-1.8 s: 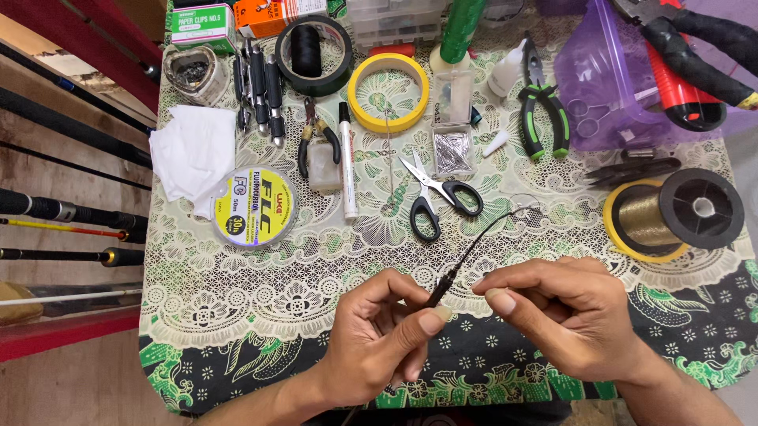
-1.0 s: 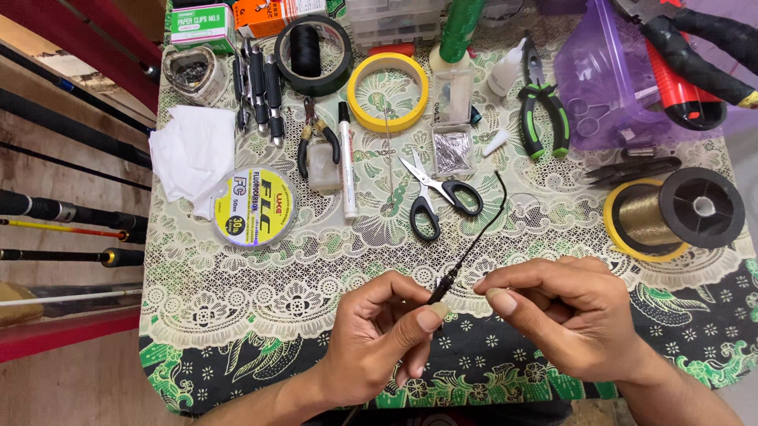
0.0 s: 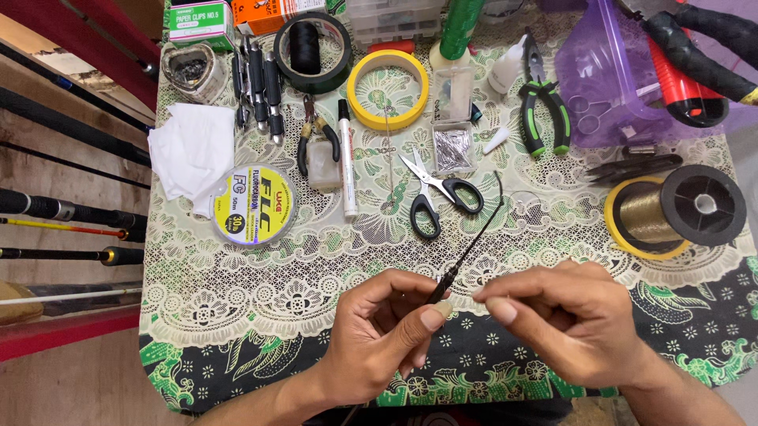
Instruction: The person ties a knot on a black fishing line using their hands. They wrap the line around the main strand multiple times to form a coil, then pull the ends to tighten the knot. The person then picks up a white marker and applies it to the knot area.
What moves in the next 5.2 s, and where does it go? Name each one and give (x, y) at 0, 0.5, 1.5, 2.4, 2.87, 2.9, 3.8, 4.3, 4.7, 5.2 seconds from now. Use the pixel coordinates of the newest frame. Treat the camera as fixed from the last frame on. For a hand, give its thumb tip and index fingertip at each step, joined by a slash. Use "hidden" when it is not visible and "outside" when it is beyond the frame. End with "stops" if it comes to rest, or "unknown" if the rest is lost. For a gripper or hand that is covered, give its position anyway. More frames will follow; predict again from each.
black fishing rod tip with black line: (445, 283) (445, 284) (451, 286) (446, 295) (466, 305) (465, 304) (453, 290) (448, 295) (458, 291) (463, 299)
left hand: (439, 312)/(439, 300) (438, 313)/(439, 300) (442, 301)/(464, 336) (440, 314)/(455, 343) (459, 326)/(472, 354) (456, 328)/(470, 357) (446, 312)/(460, 337) (440, 318)/(458, 341) (453, 313)/(466, 327) (461, 323)/(473, 335)
right hand: (494, 307)/(477, 298) (494, 305)/(479, 297) (495, 313)/(483, 310) (544, 274)/(546, 274) (534, 211)/(535, 216) (534, 213)/(537, 218) (548, 279)/(541, 274) (540, 285)/(550, 285) (560, 313)/(572, 306) (526, 219)/(533, 219)

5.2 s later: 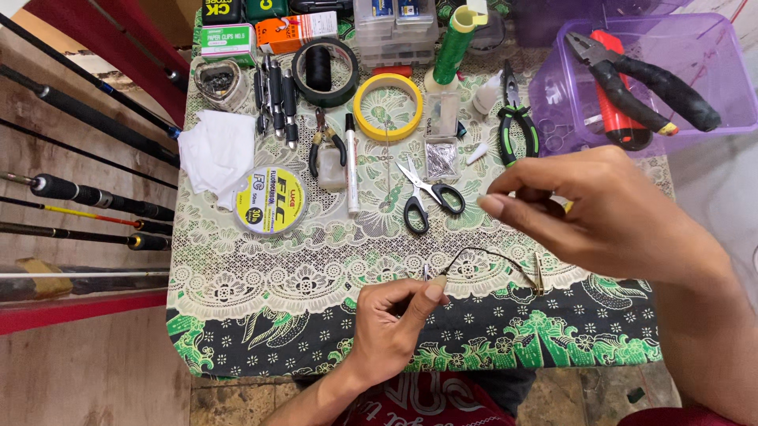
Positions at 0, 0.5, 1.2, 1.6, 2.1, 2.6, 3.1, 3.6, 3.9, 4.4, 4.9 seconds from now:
black fishing rod tip with black line: (443, 273) (437, 266) (425, 264) (423, 263) (417, 262) (415, 264) (414, 262) (432, 266) (428, 260) (428, 256) (423, 255)
left hand: (441, 290)/(450, 302) (435, 283)/(444, 292) (422, 282)/(431, 293) (418, 279)/(431, 295) (407, 275)/(423, 302) (406, 274)/(421, 305) (402, 271)/(420, 303) (423, 276)/(438, 309) (418, 271)/(436, 302) (417, 265)/(434, 302) (411, 265)/(428, 299)
right hand: (486, 212)/(492, 212) (522, 315)/(522, 309) (537, 239)/(540, 246) (547, 297)/(547, 299) (530, 321)/(527, 326) (530, 347)/(527, 354) (525, 341)/(522, 348) (489, 292)/(464, 225) (467, 309)/(423, 290) (517, 306)/(508, 299) (560, 309)/(543, 304)

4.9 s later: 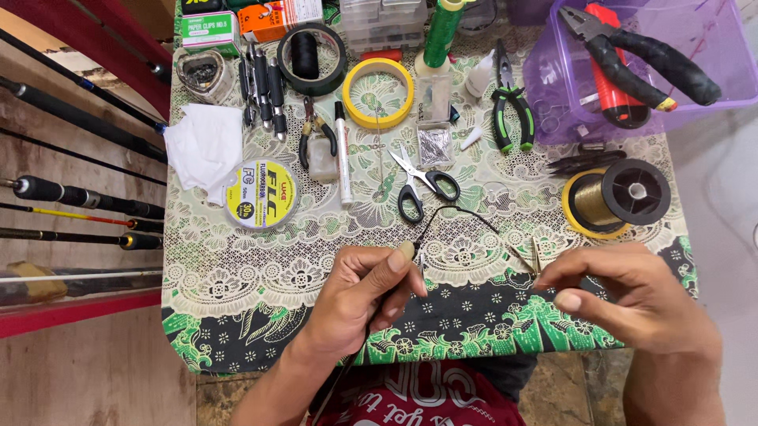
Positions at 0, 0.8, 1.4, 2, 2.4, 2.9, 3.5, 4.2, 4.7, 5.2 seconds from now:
black fishing rod tip with black line: (417, 245) (410, 240) (409, 248) (411, 255) (418, 258) (423, 266) (433, 272) (427, 267) (433, 275) (433, 276)
left hand: (405, 256)/(423, 290) (397, 253)/(419, 285) (394, 254)/(425, 291) (413, 286)/(388, 282) (408, 281)/(420, 288) (421, 298)/(409, 294) (415, 292)/(438, 301) (422, 297)/(408, 290) (416, 293)/(434, 299) (432, 306)/(415, 298)
right hand: (559, 296)/(541, 290) (564, 334)/(555, 322) (557, 301)/(551, 292) (547, 303)/(542, 285) (547, 307)/(546, 287) (546, 307)/(547, 289) (541, 306)/(540, 289) (542, 308)/(539, 290) (537, 310)/(537, 292) (538, 315)/(539, 292)

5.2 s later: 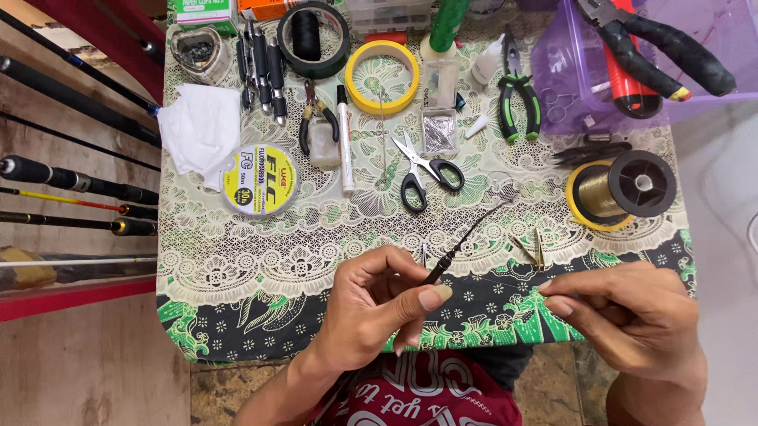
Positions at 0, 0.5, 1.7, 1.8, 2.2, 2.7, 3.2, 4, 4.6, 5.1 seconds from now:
black fishing rod tip with black line: (442, 265) (450, 270) (456, 270) (457, 272) (464, 274) (462, 274) (466, 276) (472, 276) (474, 269) (451, 253)
left hand: (440, 295)/(422, 287) (435, 291)/(444, 299) (455, 302)/(431, 291) (453, 300)/(435, 295) (447, 293)/(458, 307) (456, 305)/(437, 296) (463, 311)/(458, 300) (473, 316)/(461, 290) (461, 298)/(459, 274) (442, 284)/(441, 263)
right hand: (546, 306)/(548, 283) (546, 303)/(548, 285) (531, 299)/(532, 281) (532, 297)/(530, 281) (528, 296)/(526, 283) (519, 299)/(520, 283) (517, 299)/(517, 282) (511, 297)/(507, 283) (504, 293)/(503, 279) (490, 285)/(482, 253)

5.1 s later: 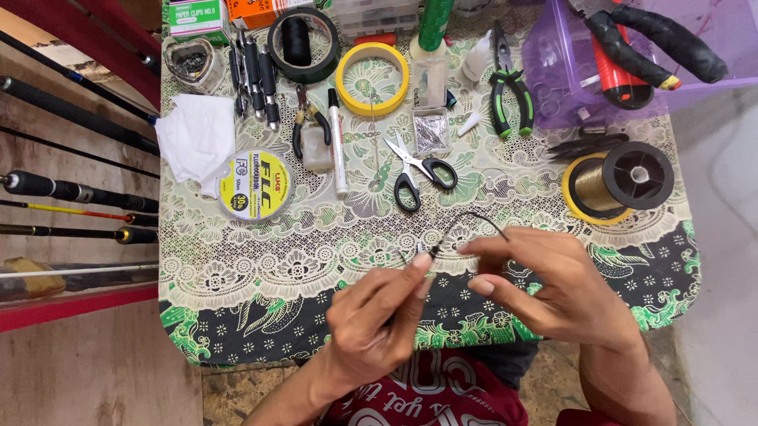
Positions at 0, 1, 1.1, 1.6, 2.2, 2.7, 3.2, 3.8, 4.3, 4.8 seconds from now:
black fishing rod tip with black line: (434, 252) (416, 232) (418, 230) (431, 231) (442, 237) (438, 237) (437, 243) (429, 246) (428, 250) (432, 252)
left hand: (427, 284)/(421, 263) (412, 262)/(407, 241) (415, 259)/(410, 238) (422, 261)/(420, 240) (434, 267)/(432, 246) (430, 269)/(428, 245) (428, 275)/(428, 246) (416, 278)/(419, 241) (436, 284)/(417, 263) (423, 281)/(421, 277)
right hand: (472, 283)/(464, 251) (468, 281)/(468, 279) (460, 313)/(451, 295) (467, 248)/(418, 230) (471, 231)/(458, 232) (477, 242)/(471, 188) (478, 254)/(479, 184) (498, 257)/(497, 183) (508, 257)/(505, 185) (506, 257)/(507, 186)

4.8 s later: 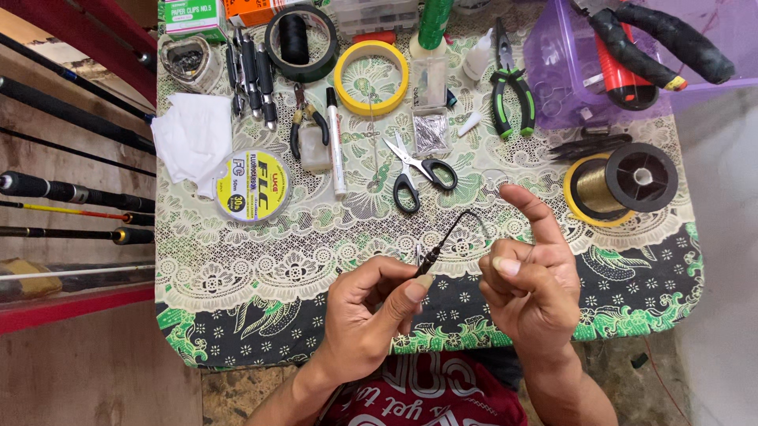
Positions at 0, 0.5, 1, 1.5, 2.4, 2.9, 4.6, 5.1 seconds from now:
black fishing rod tip with black line: (430, 257) (428, 257) (434, 258) (441, 252) (442, 248) (460, 264) (409, 243) (396, 236)
left hand: (420, 287)/(418, 283) (427, 290)/(412, 283) (437, 292)/(425, 264) (430, 284)/(431, 258) (435, 278)/(432, 252) (449, 295)/(448, 272) (405, 276)/(396, 250) (396, 268)/(386, 242)
right hand: (506, 263)/(507, 190) (508, 262)/(507, 191) (505, 264)/(507, 193) (504, 261)/(503, 193) (629, 399)/(492, 222) (590, 148)/(404, 145) outside unknown

